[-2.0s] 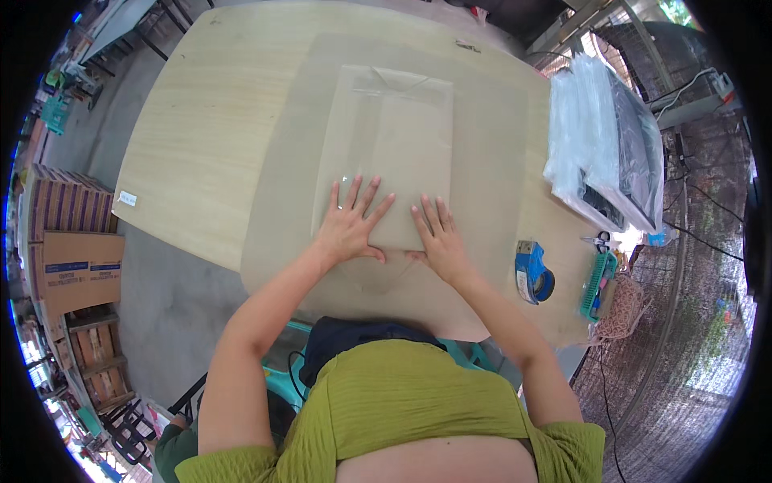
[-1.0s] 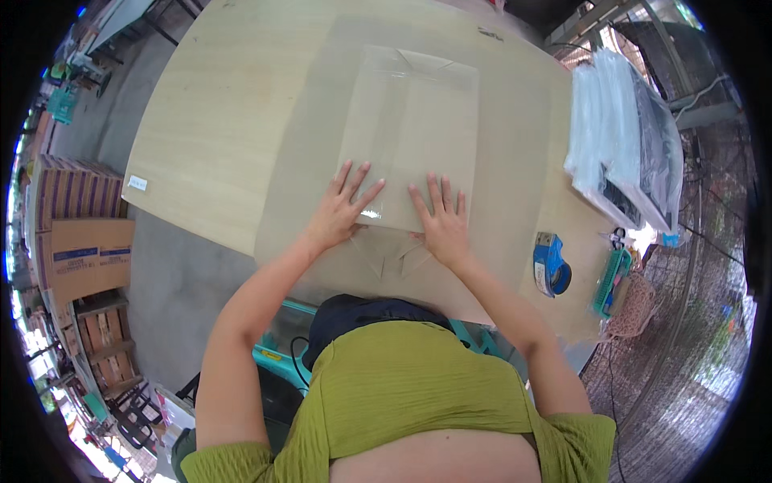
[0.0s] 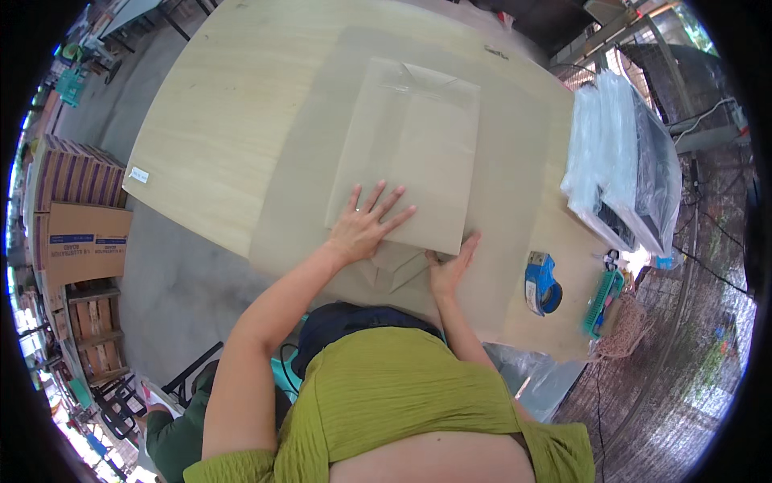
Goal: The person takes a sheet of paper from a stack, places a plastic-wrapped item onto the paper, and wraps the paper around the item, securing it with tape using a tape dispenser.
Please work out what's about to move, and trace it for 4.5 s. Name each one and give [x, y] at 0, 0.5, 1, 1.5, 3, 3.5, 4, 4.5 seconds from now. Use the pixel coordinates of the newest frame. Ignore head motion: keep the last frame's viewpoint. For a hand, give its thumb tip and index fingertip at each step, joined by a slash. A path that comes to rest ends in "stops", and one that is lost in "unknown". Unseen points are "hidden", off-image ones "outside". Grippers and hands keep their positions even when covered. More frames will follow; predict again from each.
left hand: [375, 237]/[414, 207] [378, 235]/[416, 207] [377, 236]/[415, 204] [377, 233]/[414, 204] [362, 274]/[379, 238] [366, 251]/[375, 240] [369, 248]/[367, 234] [345, 226]/[358, 209]
right hand: [425, 251]/[477, 230] [437, 251]/[458, 212] [436, 249]/[458, 207] [426, 245]/[438, 201] [406, 286]/[410, 254] [414, 269]/[413, 244] [412, 239]/[410, 235] [408, 235]/[409, 233]

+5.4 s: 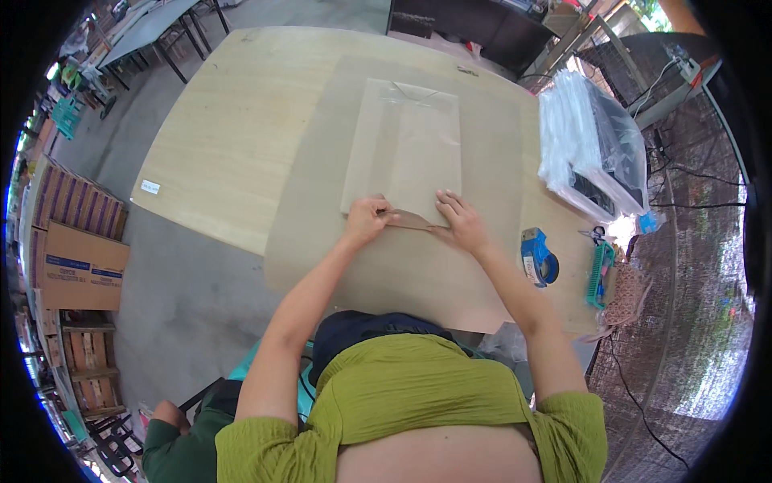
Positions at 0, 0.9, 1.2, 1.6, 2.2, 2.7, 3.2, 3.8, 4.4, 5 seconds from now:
brown paper-wrapped package: [405, 151] [397, 153] [395, 153] [395, 152] [396, 160] [396, 162] [394, 157] [393, 160] stops
blue tape dispenser: [538, 258] [538, 258] [538, 258] [538, 258] [538, 258] [536, 248] [367, 189] [371, 198] [398, 202] [454, 210]
left hand: [398, 217]/[391, 213] [384, 211]/[370, 214] [381, 215]/[370, 213] [367, 228]/[316, 211] [372, 222]/[321, 216] stops
right hand: [437, 228]/[437, 202] [393, 216]/[401, 207] [390, 214]/[398, 207] [390, 213]/[400, 209] [456, 215]/[476, 194] [533, 258]/[548, 232] [386, 206]/[362, 170] [380, 203]/[355, 182] [411, 208]/[384, 188] [452, 214]/[445, 204]

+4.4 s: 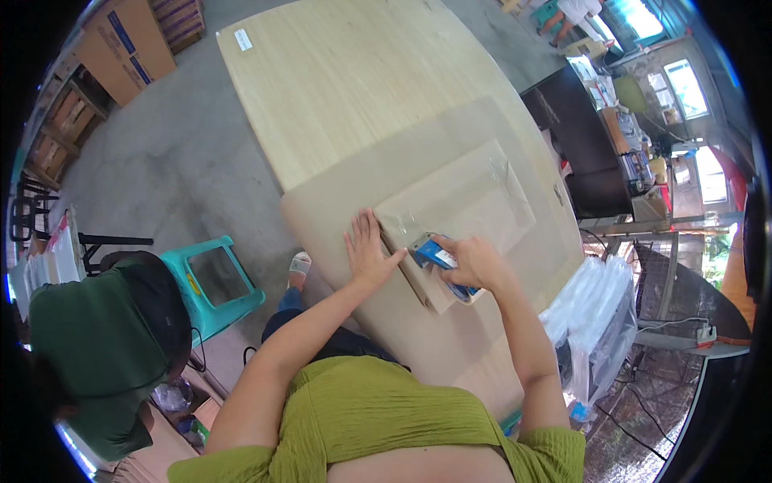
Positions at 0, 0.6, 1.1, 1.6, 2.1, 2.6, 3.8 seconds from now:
blue tape dispenser: [445, 266] [474, 305] [482, 315] [433, 236] [442, 244] [440, 227] [490, 378]
left hand: [405, 252]/[366, 209] [406, 249]/[367, 206] [407, 252]/[368, 210] [405, 252]/[366, 208] [406, 251]/[366, 206] [403, 254]/[365, 206] [396, 188]/[401, 189]
right hand: [447, 276]/[438, 239] [468, 304]/[467, 289] [484, 319]/[475, 290] [430, 256]/[453, 222] [438, 259]/[460, 230] [432, 239]/[458, 210] [451, 315]/[459, 308]

